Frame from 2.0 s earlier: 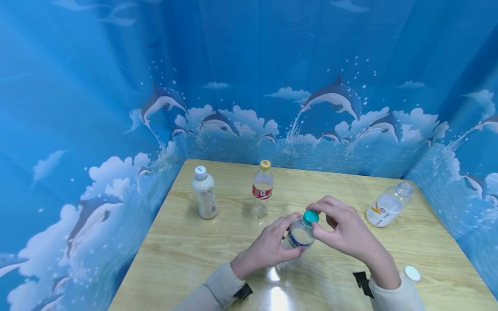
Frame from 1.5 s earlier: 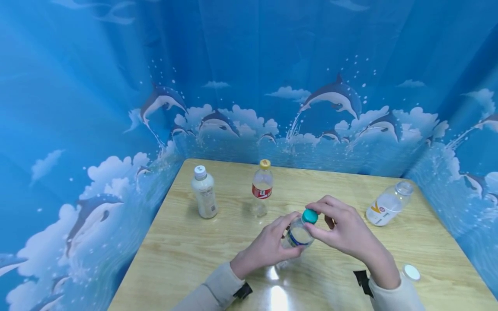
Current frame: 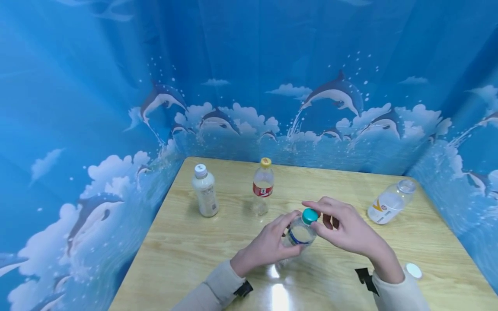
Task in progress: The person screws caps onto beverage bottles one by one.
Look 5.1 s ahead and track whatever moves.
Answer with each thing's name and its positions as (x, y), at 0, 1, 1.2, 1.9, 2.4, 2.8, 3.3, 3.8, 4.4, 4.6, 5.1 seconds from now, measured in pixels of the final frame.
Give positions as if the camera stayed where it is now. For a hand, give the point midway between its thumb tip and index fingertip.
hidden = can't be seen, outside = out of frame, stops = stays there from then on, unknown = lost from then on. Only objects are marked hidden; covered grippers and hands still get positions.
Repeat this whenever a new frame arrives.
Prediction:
clear water bottle with blue label: (296, 237) (297, 236) (297, 234) (307, 219) (317, 206) (318, 199) stops
teal bottle cap: (310, 216) (311, 215) (311, 212) (320, 198) (330, 185) (330, 179) stops
left hand: (305, 231) (304, 229) (304, 227) (316, 214) (323, 201) (324, 194) (324, 191) (324, 190) (342, 193) (357, 198) (381, 207)
right hand: (307, 213) (305, 218) (306, 215) (318, 196) (325, 185) (325, 177) (326, 176) (328, 178) (357, 180) (370, 180) (407, 183)

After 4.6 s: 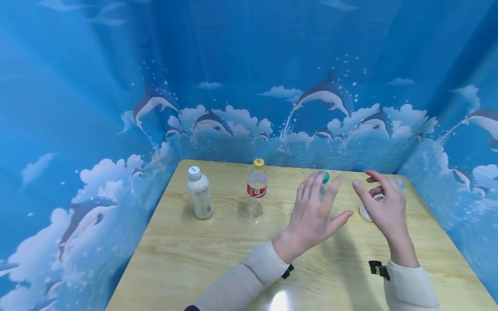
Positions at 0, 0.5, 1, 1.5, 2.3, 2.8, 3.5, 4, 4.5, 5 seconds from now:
clear bottle with white and orange label: (382, 200) (382, 200) (382, 200) (382, 200) (383, 196) (382, 195) (383, 195) (381, 197) (375, 204) (362, 213)
left hand: (347, 196) (370, 204) (377, 211) (377, 210) (378, 208) (377, 208) (377, 207) (376, 206) (373, 210) (364, 215)
right hand: (360, 178) (396, 180) (407, 186) (408, 193) (398, 192) (397, 191) (392, 188) (391, 193) (384, 201) (372, 208)

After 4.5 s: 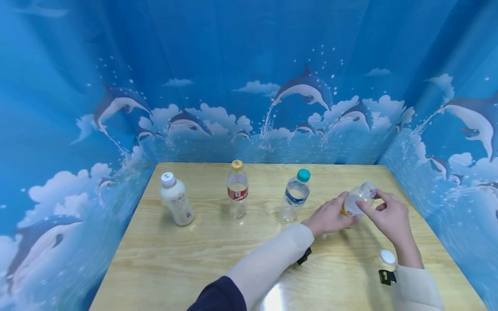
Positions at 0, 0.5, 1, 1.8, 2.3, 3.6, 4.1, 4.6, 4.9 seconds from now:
clear bottle with white and orange label: (355, 204) (344, 212) (330, 222) (280, 243) (266, 253) stops
white bottle cap: (387, 257) (387, 257) (387, 257) (387, 257) (387, 257) (387, 257) (386, 255) (384, 256) (364, 236)
left hand: (355, 205) (346, 211) (331, 222) (285, 240) (271, 249) stops
right hand: (365, 196) (354, 204) (338, 215) (290, 236) (272, 246) (378, 239) (379, 248) (380, 253) (359, 233)

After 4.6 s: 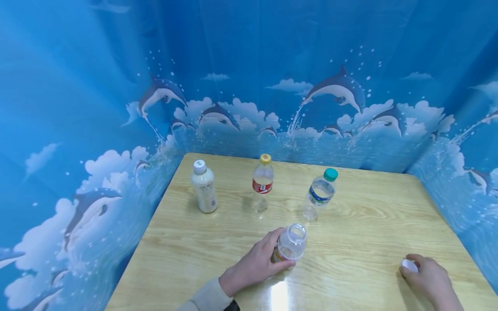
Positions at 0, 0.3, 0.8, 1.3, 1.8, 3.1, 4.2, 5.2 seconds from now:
white bottle cap: (409, 266) (390, 242) (314, 227) (297, 234) (299, 232) stops
right hand: (405, 262) (384, 239) (306, 226) (291, 234) (293, 233) (293, 234) (294, 236) (291, 232)

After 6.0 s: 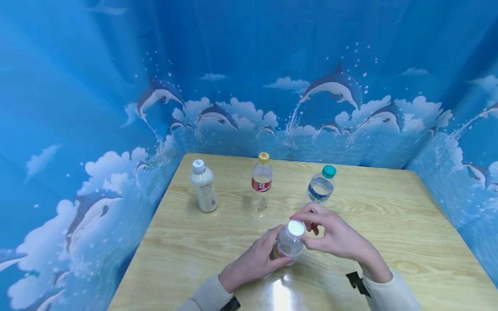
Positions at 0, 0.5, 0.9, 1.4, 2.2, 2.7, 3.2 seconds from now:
clear bottle with white and orange label: (288, 244) (289, 244) (307, 239) (344, 229) (369, 205) stops
white bottle cap: (296, 228) (297, 228) (318, 221) (359, 213) (384, 190) (386, 188) (381, 189)
left hand: (291, 242) (292, 242) (312, 237) (347, 228) (370, 206) (372, 204) (367, 204)
right hand: (295, 230) (295, 231) (316, 222) (355, 214) (385, 188) stops

